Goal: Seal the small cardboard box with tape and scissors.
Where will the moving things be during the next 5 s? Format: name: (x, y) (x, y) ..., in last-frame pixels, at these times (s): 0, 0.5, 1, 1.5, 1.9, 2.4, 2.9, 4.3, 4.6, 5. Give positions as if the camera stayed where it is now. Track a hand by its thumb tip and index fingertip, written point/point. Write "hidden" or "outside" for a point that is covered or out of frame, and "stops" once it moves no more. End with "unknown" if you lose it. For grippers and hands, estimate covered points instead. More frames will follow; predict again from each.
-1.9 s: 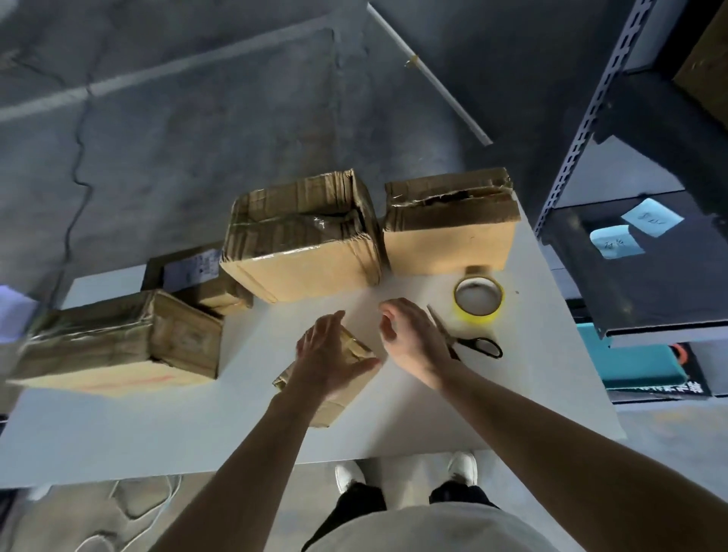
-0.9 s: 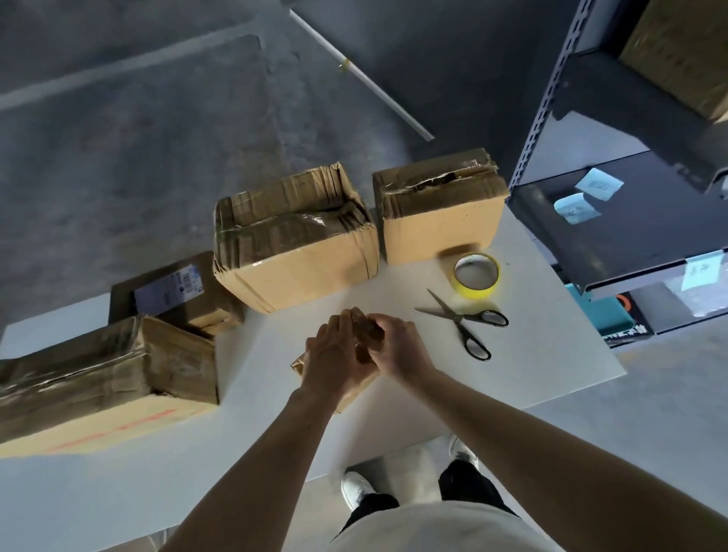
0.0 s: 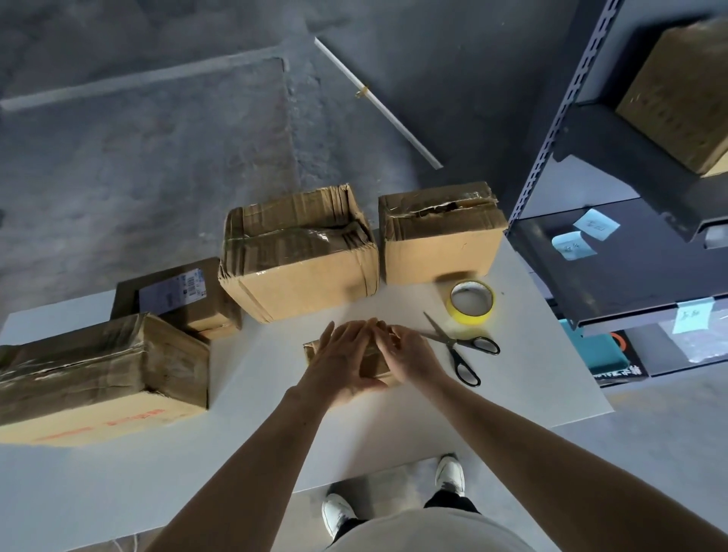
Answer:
small cardboard box with white label: (355, 359) (347, 361) (347, 360) (347, 361) (347, 361) (346, 359) (346, 363) (305, 357) (301, 358) (257, 360)
left hand: (391, 381)/(376, 312) (353, 335)/(316, 351) (349, 345)/(313, 353) (308, 349)/(317, 361) (339, 340)/(321, 354) (333, 342)/(333, 367) (315, 347)/(325, 374) (297, 376)/(274, 365) (282, 379)/(266, 360) (252, 385)/(229, 362)
right hand: (373, 326)/(379, 342) (362, 330)/(375, 336) (367, 339)/(372, 356) (381, 331)/(376, 357) (345, 339)/(380, 335) (345, 344)/(381, 344) (371, 335)/(380, 358) (345, 353)/(354, 348) (341, 363)/(335, 348) (296, 365)/(293, 350)

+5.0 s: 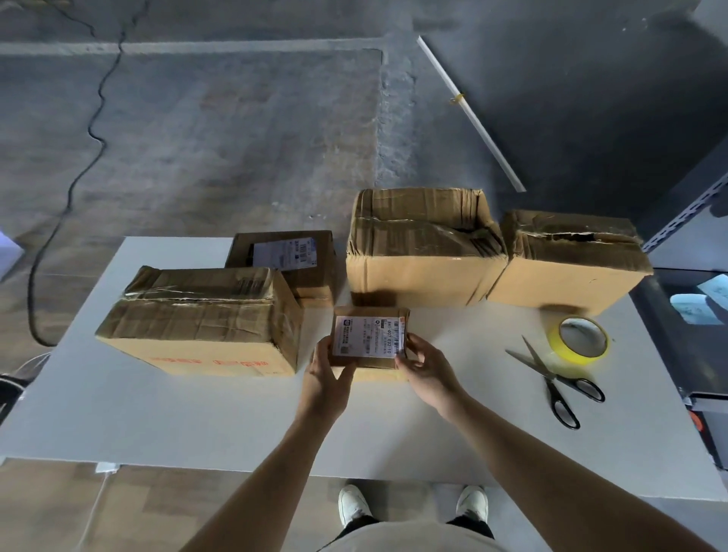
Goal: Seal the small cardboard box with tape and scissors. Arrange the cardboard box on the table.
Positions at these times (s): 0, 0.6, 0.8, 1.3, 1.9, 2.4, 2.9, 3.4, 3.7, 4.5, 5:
small cardboard box with white label: (370, 341) (325, 326) (324, 322) (323, 329) stops
large cardboard box with red print: (205, 321) (205, 321) (205, 321) (205, 321) (205, 321) (205, 321) (215, 323) (220, 321) (212, 322) (209, 302) (289, 309)
left hand: (353, 363)/(333, 335) (324, 371)/(324, 339) (329, 367)/(322, 332) (334, 373)/(335, 348) (298, 383)/(301, 371) (181, 331)/(185, 323) (148, 288)/(155, 275) (153, 289)/(162, 269) (156, 289)/(149, 262) (129, 255)/(132, 258) (200, 255)/(196, 257)
right hand: (395, 355)/(393, 340) (357, 333)/(358, 320) (357, 329)/(359, 315) (381, 351)/(390, 341) (352, 374)/(350, 376) (263, 319)/(270, 321) (256, 305)/(269, 291) (252, 299)/(280, 279) (228, 297)/(270, 285) (256, 277)/(251, 291) (370, 287)/(377, 288)

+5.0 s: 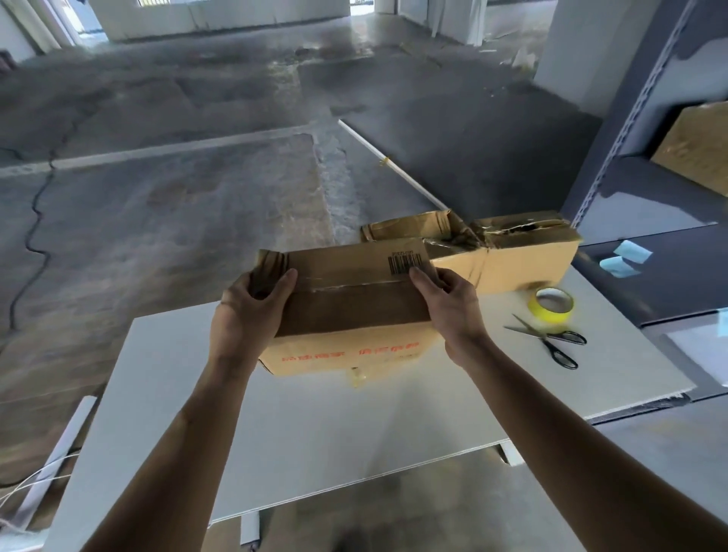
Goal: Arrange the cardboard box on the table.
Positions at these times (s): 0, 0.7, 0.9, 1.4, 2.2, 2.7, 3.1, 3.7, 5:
small cardboard box with white label: (363, 334) (363, 334) (363, 334) (363, 334) (363, 334) (363, 334) (276, 358) (263, 367) (263, 367)
large cardboard box with red print: (347, 310) (510, 304) (519, 301) (506, 314) (455, 325) (415, 330) (383, 337) (390, 333) (455, 319)
left hand: (289, 270)/(271, 281) (468, 269)/(427, 271) (477, 271)/(445, 274) (470, 286)/(446, 291) (418, 302)/(400, 307) (372, 310)/(356, 316) (339, 315)/(325, 322) (350, 308)/(330, 314) (466, 323)/(420, 267)
right hand: (414, 267)/(413, 273) (588, 261)/(575, 266) (593, 258)/(582, 264) (569, 276)/(564, 281) (502, 282)/(501, 288) (457, 286)/(459, 296) (425, 292)/(430, 301) (436, 291)/(438, 298) (494, 284)/(493, 272)

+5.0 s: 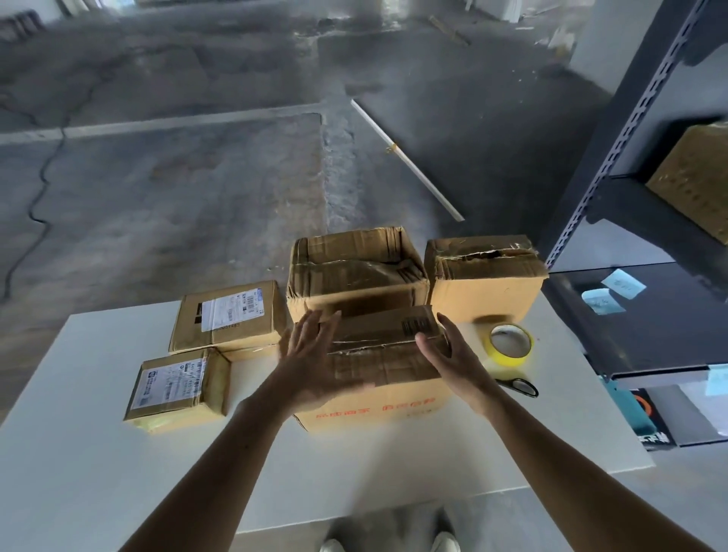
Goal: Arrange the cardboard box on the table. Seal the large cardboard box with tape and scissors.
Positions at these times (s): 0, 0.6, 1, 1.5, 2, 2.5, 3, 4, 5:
left hand: (372, 381)/(336, 304) (375, 399)/(373, 308) (372, 393)/(376, 315) (332, 350)/(314, 309) (322, 410)/(317, 318) (323, 405)/(318, 319) (341, 389)/(332, 313) (512, 330)/(509, 322) (497, 324)/(492, 298)
right hand: (411, 337)/(426, 314) (405, 392)/(429, 304) (399, 391)/(400, 309) (403, 393)/(398, 317) (390, 404)/(377, 315) (364, 395)/(352, 326) (357, 368)/(359, 313) (528, 333)/(528, 333) (505, 341)/(505, 335)

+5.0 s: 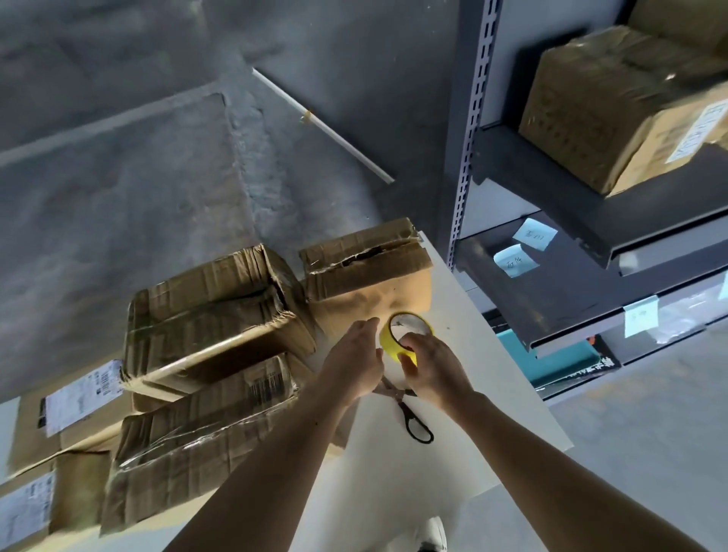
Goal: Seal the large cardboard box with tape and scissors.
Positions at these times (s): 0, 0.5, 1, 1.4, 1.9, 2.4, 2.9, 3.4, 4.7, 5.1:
large cardboard box with red print: (210, 446) (210, 446) (210, 446) (210, 446) (210, 446) (210, 446) (210, 446) (210, 446) (209, 461) (225, 451)
yellow tape roll: (406, 337) (357, 335) (242, 376) (177, 423) (154, 430) (145, 422) (155, 415) (180, 431) (198, 430) (172, 446)
left hand: (382, 341)/(376, 308) (344, 357)/(339, 310) (217, 371)/(217, 367) (115, 402)/(125, 404) (61, 412)/(65, 419) (12, 433)/(5, 448) (7, 445)/(15, 460) (69, 467)/(75, 475) (137, 456)/(150, 467) (146, 450)/(175, 466)
right hand: (400, 353)/(401, 344) (351, 347)/(358, 342) (224, 383)/(231, 383) (163, 454)/(184, 452) (106, 462)/(155, 427) (108, 439)/(189, 421) (108, 403)/(175, 403) (118, 426)/(162, 429) (135, 434)/(165, 444) (137, 435)/(167, 440)

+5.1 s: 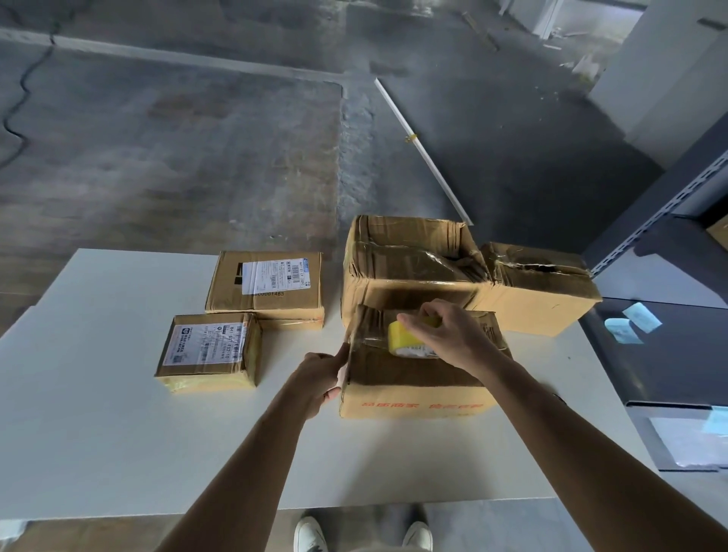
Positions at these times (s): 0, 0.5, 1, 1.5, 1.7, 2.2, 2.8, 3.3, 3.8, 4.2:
large cardboard box with red print: (421, 364) (426, 366) (441, 364) (442, 365) (447, 363) (443, 363) (443, 366) (440, 365) (444, 365) (446, 363)
yellow tape roll: (414, 338) (416, 337) (420, 333) (425, 333) (440, 332) (475, 333) (489, 332) (520, 335) (545, 334) (538, 338)
left hand: (351, 336)/(339, 363) (370, 315)/(368, 296) (370, 328)/(367, 295) (373, 327)/(364, 296) (369, 316)/(362, 293) (374, 317)/(363, 295) (375, 318)/(362, 296) (373, 318)/(362, 296) (379, 318)/(363, 296) (393, 326)/(363, 297)
right hand: (400, 317)/(418, 331) (402, 315)/(418, 332) (416, 314)/(418, 331) (421, 303)/(428, 344) (437, 295)/(451, 336) (477, 305)/(466, 325) (479, 293)/(485, 323) (510, 306)/(526, 326) (518, 320)/(548, 333) (518, 324)/(541, 336)

